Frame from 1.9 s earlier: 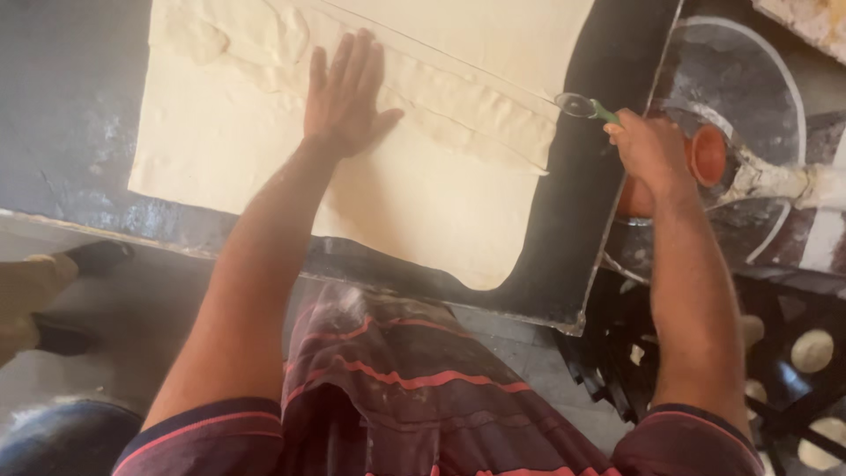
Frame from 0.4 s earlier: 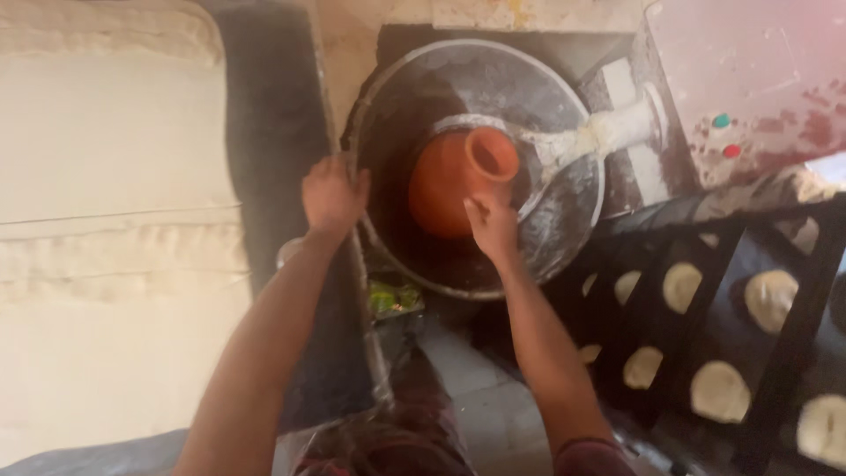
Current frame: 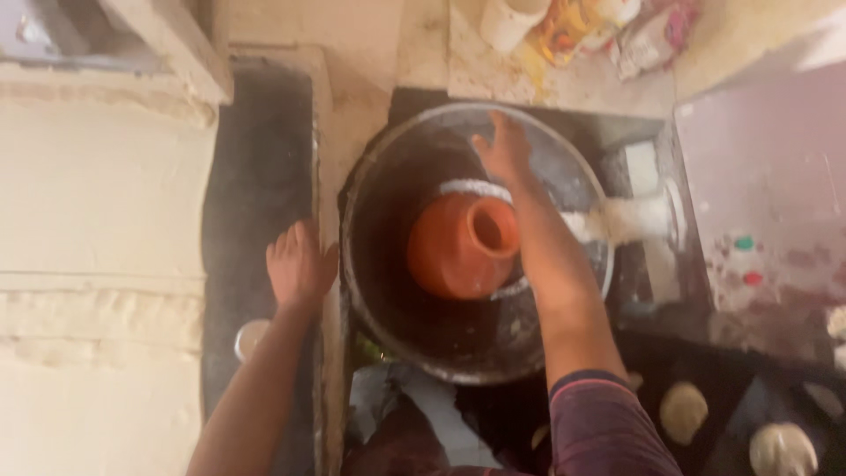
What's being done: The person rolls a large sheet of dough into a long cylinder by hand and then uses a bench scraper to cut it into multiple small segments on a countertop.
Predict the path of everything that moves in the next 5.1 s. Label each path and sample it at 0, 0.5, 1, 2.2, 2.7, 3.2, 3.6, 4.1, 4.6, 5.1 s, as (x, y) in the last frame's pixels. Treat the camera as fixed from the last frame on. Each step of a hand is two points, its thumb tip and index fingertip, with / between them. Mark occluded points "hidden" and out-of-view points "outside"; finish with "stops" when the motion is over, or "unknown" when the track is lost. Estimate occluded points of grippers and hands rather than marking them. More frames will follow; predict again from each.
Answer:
orange plastic water pot: (463, 245) (463, 245) (463, 245) (446, 338) (351, 443) (367, 468) outside outside outside outside
left hand: (336, 244)/(312, 228) (341, 256)/(321, 243) (344, 259)/(319, 247) (315, 300)/(286, 293) (355, 465)/(369, 446) outside outside outside outside outside
right hand: (475, 139)/(494, 112) (500, 60)/(529, 31) (506, 73)/(528, 51) (448, 379)/(444, 363) outside/(373, 464) (387, 424)/(391, 419) (421, 444)/(420, 446) (453, 467)/(448, 470) outside (99, 323)/(120, 368)

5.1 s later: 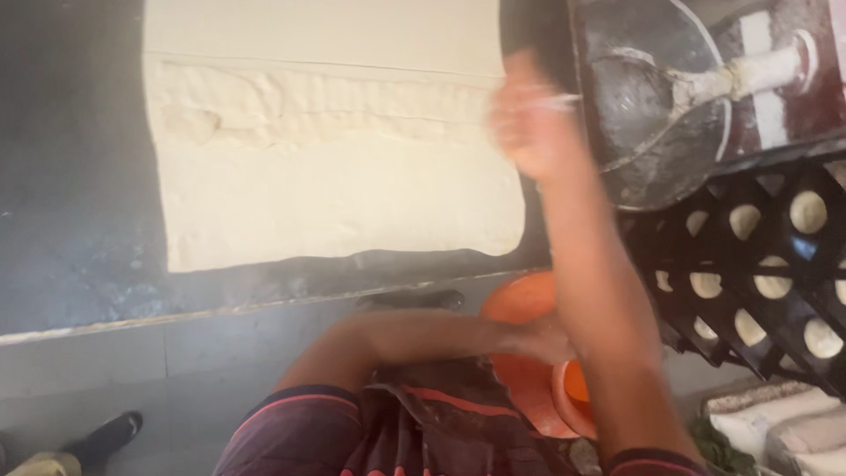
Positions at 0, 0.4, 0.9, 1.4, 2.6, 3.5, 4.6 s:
orange plastic water pot: (542, 357) (593, 348) (544, 353) (545, 364) (606, 379) (638, 157) (604, 128)
left hand: (601, 351)/(609, 339) (588, 334)/(591, 327) (585, 348)/(582, 345) (573, 349)/(564, 352) (599, 457)/(626, 467) (638, 166)/(627, 168) (569, 142)/(568, 149)
right hand: (523, 58)/(530, 98) (348, 30)/(353, 59) (482, 139)/(484, 154) (658, 249)/(643, 252) (556, 325)/(552, 324) (718, 231)/(717, 231) (690, 151)/(690, 153)

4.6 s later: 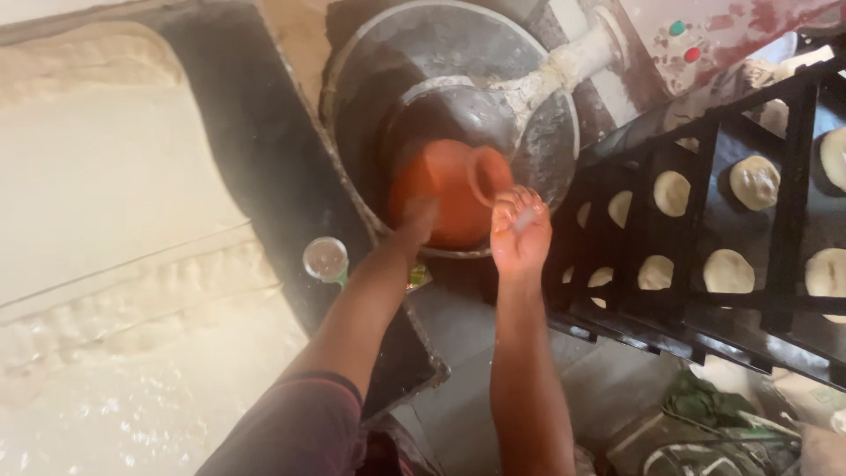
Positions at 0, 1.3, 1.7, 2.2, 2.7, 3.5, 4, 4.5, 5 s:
orange plastic water pot: (449, 190) (342, 302) stops
left hand: (438, 190)/(443, 194) (3, 473)/outside outside (119, 331)/(140, 318) (15, 400)/(16, 385) (20, 407)/(25, 385) (67, 386)/(52, 370) (47, 407)/(28, 395) (164, 393)/(129, 347)
right hand: (536, 202)/(538, 204) (80, 32)/(86, 48) (15, 198)/(32, 210) (124, 261)/(133, 270) (237, 262)/(253, 230) (86, 471)/(90, 410) (168, 426)/(194, 372) (360, 283)/(408, 265) (374, 297)/(417, 277)

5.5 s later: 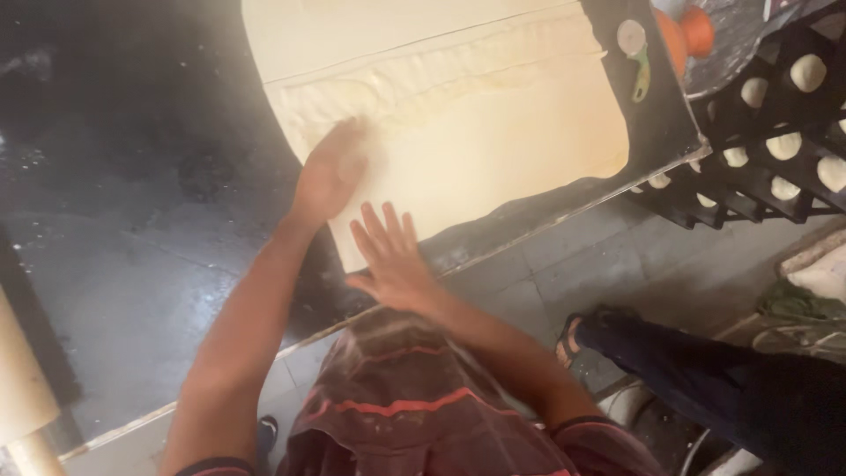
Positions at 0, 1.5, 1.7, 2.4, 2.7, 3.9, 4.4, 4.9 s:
left hand: (365, 167)/(362, 130) (368, 158)/(364, 130) (392, 165)/(387, 144) (459, 206)/(473, 171) (467, 219)/(476, 184) (474, 249)/(477, 221) (368, 222)/(377, 205) (334, 211)/(329, 201)
right hand: (350, 282)/(358, 223) (416, 230)/(425, 184) (438, 207)/(441, 179) (471, 213)/(478, 198) (501, 202)/(501, 191) (482, 219)/(500, 173) (397, 258)/(407, 197) (353, 292)/(347, 233)

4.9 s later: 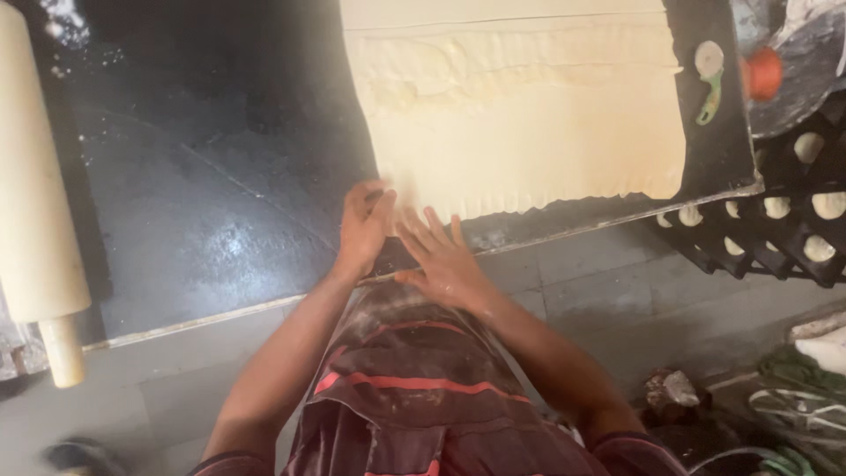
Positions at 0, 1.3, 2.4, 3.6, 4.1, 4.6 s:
dough sheet with a layered strip: (522, 116) (478, 64) (487, 90) (468, 95) (446, 94) (439, 108)
left hand: (388, 196)/(383, 185) (360, 30)/(359, 18) (400, 93)/(382, 49) (410, 101)/(390, 49) (410, 92)/(388, 38) (421, 101)/(399, 44)
right hand: (392, 279)/(395, 220) (371, 25)/(366, 15) (397, 50)/(399, 40) (411, 37)/(412, 27) (403, 25)/(403, 15) (426, 34)/(431, 34)

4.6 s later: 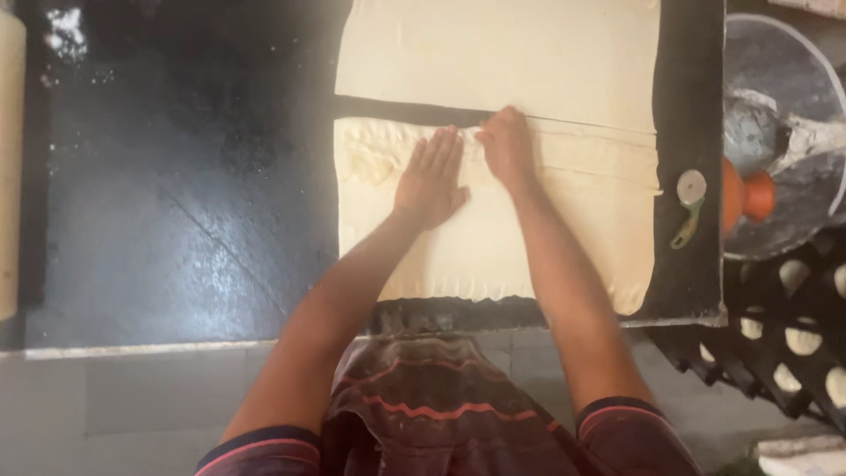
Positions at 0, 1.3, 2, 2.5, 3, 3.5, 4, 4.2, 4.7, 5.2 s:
dough sheet with a layered strip: (494, 214) (435, 215) (417, 215) (398, 218) (385, 215) (369, 214) (360, 221) (362, 219) (367, 222) (369, 222)
left hand: (463, 190)/(455, 136) (472, 187)/(471, 140) (480, 195)/(481, 148) (478, 193)/(487, 148) (481, 196)/(491, 148) (488, 195)/(497, 152) (495, 203)/(505, 155) (497, 202)/(506, 155) (487, 169)/(502, 142) (486, 168)/(500, 123)
right hand: (477, 130)/(481, 131) (485, 159)/(487, 146) (507, 140)/(510, 136) (505, 167)/(506, 156) (506, 178)/(513, 160) (517, 180)/(521, 170) (533, 168)/(534, 160) (539, 168)/(541, 163) (525, 176)/(520, 152) (489, 173)/(498, 137)

